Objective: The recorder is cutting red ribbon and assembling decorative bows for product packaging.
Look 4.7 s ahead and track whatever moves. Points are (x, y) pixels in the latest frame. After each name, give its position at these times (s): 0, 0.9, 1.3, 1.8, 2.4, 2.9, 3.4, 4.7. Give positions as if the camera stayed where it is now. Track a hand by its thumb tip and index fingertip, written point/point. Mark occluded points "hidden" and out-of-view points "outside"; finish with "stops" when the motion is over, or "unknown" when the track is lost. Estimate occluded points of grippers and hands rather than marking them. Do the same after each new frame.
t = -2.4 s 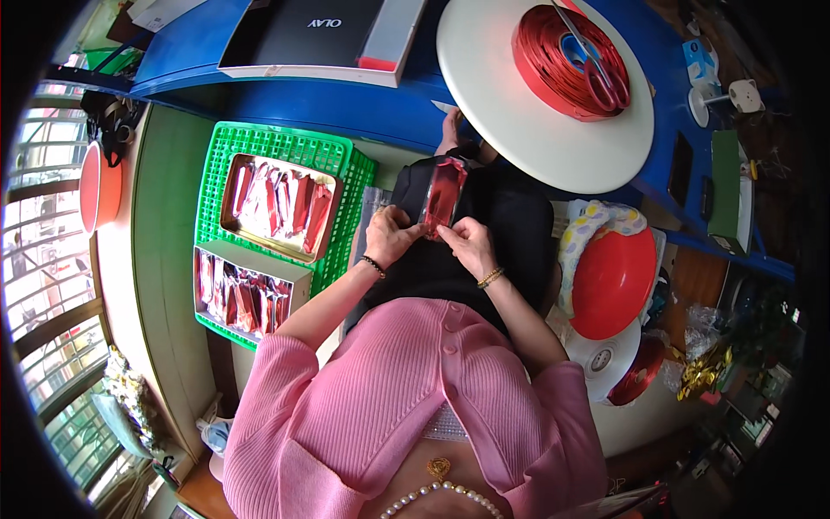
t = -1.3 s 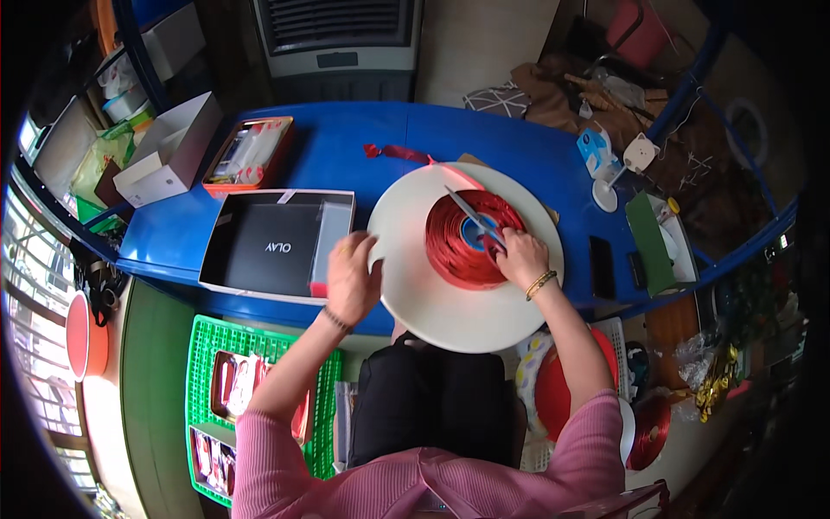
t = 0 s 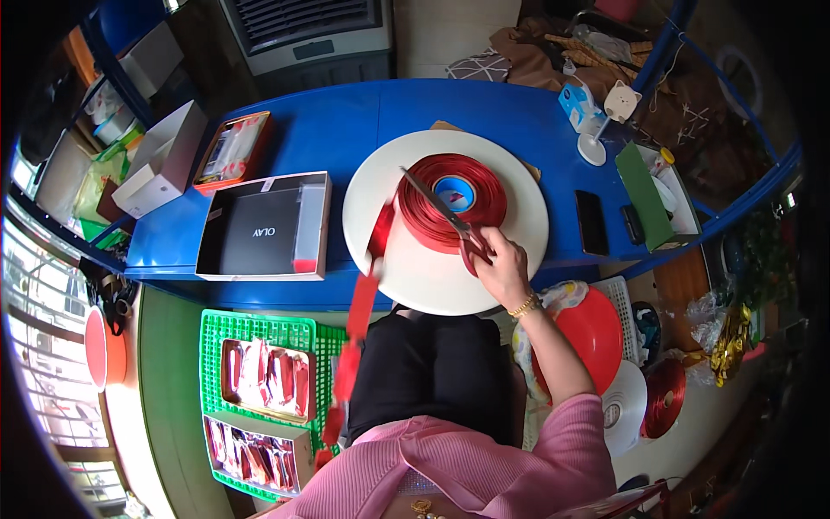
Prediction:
red-handled scissors: (456, 226) (429, 201) (431, 211) (449, 203) (435, 341) (414, 325) (453, 199) (431, 204)
length of red ribbon: hidden hidden hidden (374, 303) (370, 311) (370, 313) hidden (313, 316)
left hand: (313, 431)/(311, 422) (387, 235)/(364, 223) (350, 255)/(347, 250) (364, 297)/(368, 300) (368, 304)/(375, 305) (369, 301)/(376, 304) (381, 300)/(386, 290) (317, 354)/(333, 276)
right hand: (470, 253)/(479, 234) (454, 223)/(457, 204) (452, 237)/(456, 214) (472, 226)/(477, 208) (443, 367)/(454, 358) (431, 350)/(448, 340) (476, 217)/(486, 207) (321, 306)/(321, 300)

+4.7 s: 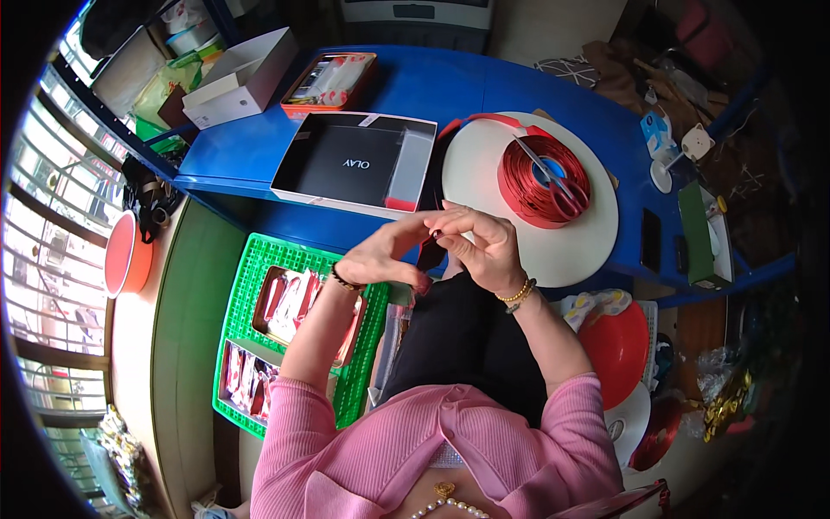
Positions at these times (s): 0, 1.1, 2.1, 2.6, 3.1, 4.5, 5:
length of red ribbon: (428, 249) (418, 215) (419, 222) (315, 155) (421, 217) (456, 257) (475, 312)
left hand: (427, 287)/(451, 216) (435, 219)/(435, 212) (441, 245)/(435, 207) (303, 133)/(339, 143) (438, 221)/(444, 217) (460, 257)/(471, 252) (482, 308)/(485, 325)
right hand: (441, 240)/(442, 234) (437, 235)/(436, 224) (442, 231)/(438, 215) (426, 288)/(419, 279) (453, 238)/(441, 190) (518, 246)/(481, 241) (494, 311)/(487, 283)

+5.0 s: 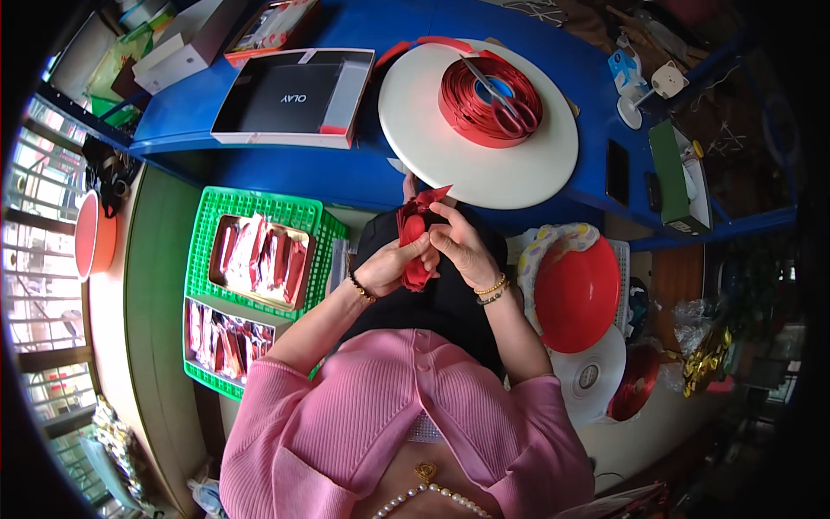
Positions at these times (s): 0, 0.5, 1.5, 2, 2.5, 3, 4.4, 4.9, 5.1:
length of red ribbon: (416, 237) (427, 281) (410, 285) (416, 266) (410, 265) (406, 274) (411, 259) (410, 288) (410, 289)
left hand: (424, 232)/(429, 251) (435, 278)/(444, 282) (420, 265)/(428, 267) (427, 251)/(435, 253) (422, 259)/(429, 241) (420, 261)/(428, 251) (421, 247)/(430, 250) (418, 274)/(426, 277) (420, 275)/(427, 280)
right hand: (435, 234)/(430, 207) (425, 255)/(421, 243) (423, 261)/(417, 244) (428, 239)/(428, 232) (425, 249)/(426, 246) (420, 237)/(418, 231) (417, 249)/(421, 234) (421, 260)/(408, 243) (420, 262)/(412, 251)

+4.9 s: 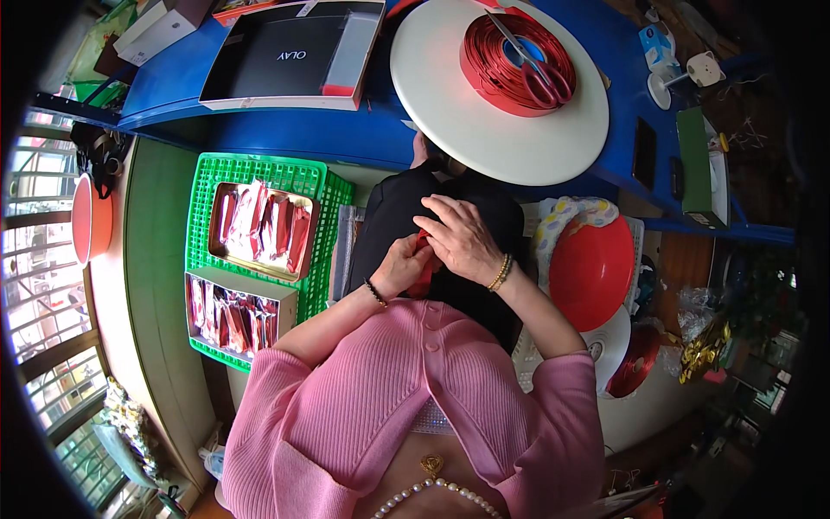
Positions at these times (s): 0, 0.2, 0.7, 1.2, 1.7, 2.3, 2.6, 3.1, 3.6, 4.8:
length of red ribbon: (421, 263) (421, 264) (423, 264) (411, 217) (404, 202) (417, 191) (411, 173) (415, 159) (429, 172) (445, 161)
clear plastic bag: hidden hidden hidden hidden hidden hidden hidden hidden (336, 63) (421, 99)
left hand: (431, 247)/(438, 250) (432, 248)/(439, 253) (432, 247)/(443, 251) (412, 198)/(424, 200) (401, 182)/(414, 182) (406, 162)/(417, 157) (397, 148)/(407, 142) (339, 70)/(323, 71) (320, 61)/(314, 64) (420, 137)/(418, 141)
right hand: (435, 235)/(421, 216) (434, 236)/(425, 225) (435, 236)/(425, 228) (420, 241)/(434, 208) (418, 228)/(415, 227) (417, 212)/(425, 205) (410, 192)/(422, 184) (420, 181)/(427, 179) (434, 195)/(441, 193) (445, 183)/(455, 181)

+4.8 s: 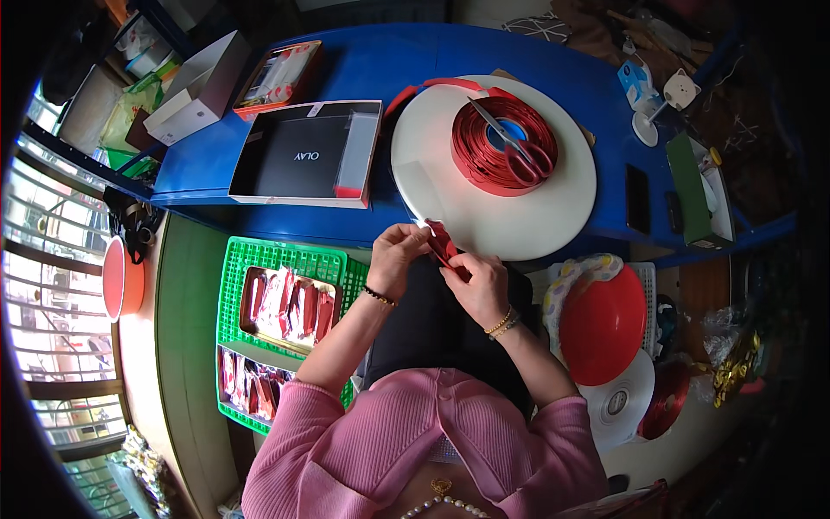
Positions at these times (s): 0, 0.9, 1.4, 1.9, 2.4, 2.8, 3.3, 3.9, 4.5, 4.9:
length of red ribbon: (445, 249) (423, 267) (421, 265) (409, 259) (413, 269) (420, 266) (414, 272) (425, 273) (415, 284) (420, 282)
clear plastic bag: (419, 195) (394, 234) (404, 251) (411, 259) (418, 276) (420, 272) (414, 274) (425, 275) (415, 286) (421, 283)
left hand: (421, 229)/(421, 233) (407, 227)/(420, 223) (401, 233)/(424, 244) (422, 261)/(438, 261) (409, 258)/(426, 259) (411, 265)/(429, 275) (420, 299)/(418, 307) (427, 298)/(425, 302) (410, 314)/(403, 317) (407, 321)/(423, 310)
right hand: (446, 269)/(455, 266) (443, 290)/(439, 272) (445, 289)/(438, 277) (437, 288)/(433, 277) (460, 301)/(458, 289) (434, 300)/(431, 304) (424, 329)/(431, 316) (429, 322)/(442, 323) (564, 334)/(565, 341) (576, 318)/(584, 312)

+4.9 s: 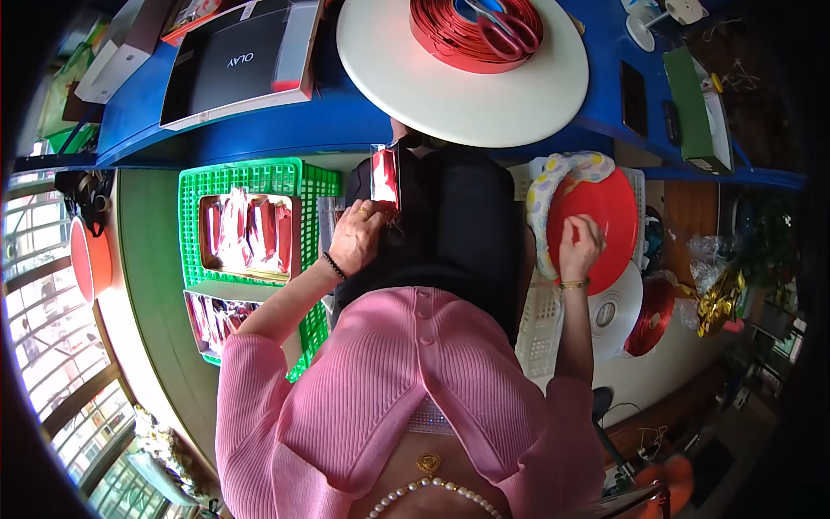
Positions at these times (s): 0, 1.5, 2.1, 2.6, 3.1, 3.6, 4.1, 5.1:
red-handled scissors: (493, 21) (493, 21) (493, 21) (487, 11) (508, 40) (559, 90) (524, 63) (448, 26)
length of red ribbon: (384, 180) (389, 188) (309, 187) hidden hidden hidden hidden hidden
clear plastic bag: (385, 182) (390, 189) (309, 187) hidden hidden hidden hidden hidden
left hand: (373, 227)/(391, 213) (376, 224)/(370, 228) (318, 229)/(311, 224) (250, 201)/(225, 190) outside (326, 121)/(327, 120) (300, 269)/(293, 256) (315, 256)/(311, 253)
right hand: (566, 221)/(575, 215) (396, 217)/(411, 229) (419, 208)/(424, 198) (515, 44)/(520, 32) (534, 78)/(528, 73) (545, 133)/(549, 120) (509, 100)/(519, 97) (470, 60)/(478, 34)

